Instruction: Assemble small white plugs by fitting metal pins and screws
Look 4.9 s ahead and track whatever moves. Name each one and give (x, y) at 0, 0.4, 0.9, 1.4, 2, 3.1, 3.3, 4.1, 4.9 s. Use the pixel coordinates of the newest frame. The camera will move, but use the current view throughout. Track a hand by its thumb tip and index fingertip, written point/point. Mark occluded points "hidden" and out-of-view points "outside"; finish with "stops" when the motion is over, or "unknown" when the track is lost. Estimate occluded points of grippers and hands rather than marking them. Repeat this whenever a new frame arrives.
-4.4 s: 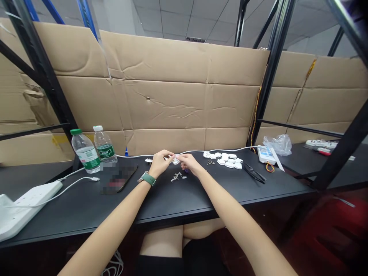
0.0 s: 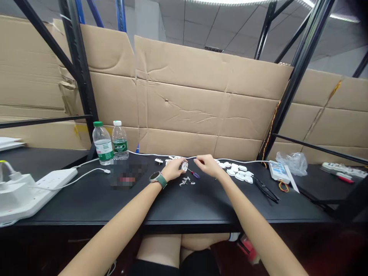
small red and purple screwdriver: (194, 174) (194, 172) (201, 157) stops
right hand: (194, 161)/(201, 169) (196, 173)/(198, 173) (207, 156)/(206, 155) (204, 157)/(203, 156) stops

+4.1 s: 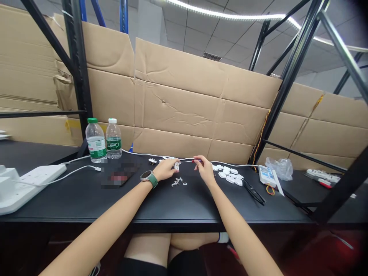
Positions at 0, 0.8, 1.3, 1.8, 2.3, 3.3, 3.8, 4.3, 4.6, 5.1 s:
right hand: (196, 160)/(194, 158) (197, 159)/(195, 160) (196, 160)/(193, 157) (196, 160)/(193, 161) (195, 161)/(192, 160) (194, 162)/(194, 168) (194, 162)/(193, 170) (193, 163)/(193, 166) (192, 162)/(192, 169) (192, 162)/(192, 170)

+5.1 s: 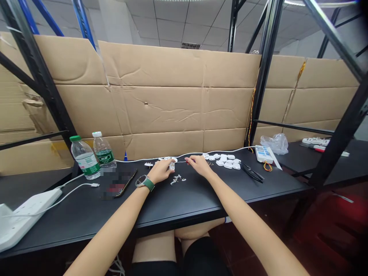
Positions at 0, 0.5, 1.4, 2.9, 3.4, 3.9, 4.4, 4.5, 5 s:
small red and purple screwdriver: (186, 161) (188, 157) (187, 159) (187, 163) (186, 162) (189, 160) (188, 160) (188, 159) (183, 171)
left hand: (173, 171)/(176, 163) (173, 169)/(175, 161) (173, 170)/(175, 162) (172, 171)/(177, 163) (171, 170)/(175, 163) (167, 172)/(168, 170) (163, 167)/(167, 161) (164, 168)/(169, 160) (172, 169)/(173, 167)
right hand: (185, 158)/(187, 166) (188, 157)/(188, 160) (187, 158)/(188, 160) (186, 164)/(187, 164) (185, 161)/(191, 170) (190, 158)/(191, 167) (189, 158)/(191, 167) (190, 159)/(190, 165) (184, 175)/(180, 175)

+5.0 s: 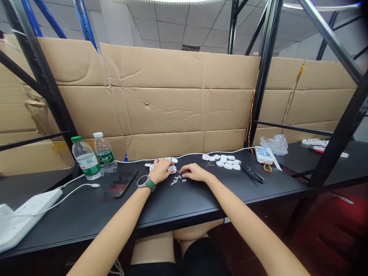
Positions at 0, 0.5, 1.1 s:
left hand: (172, 170)/(173, 167) (176, 165)/(175, 165) (181, 167)/(180, 162)
right hand: (184, 176)/(180, 175) (184, 173)/(182, 176) (183, 163)/(182, 163)

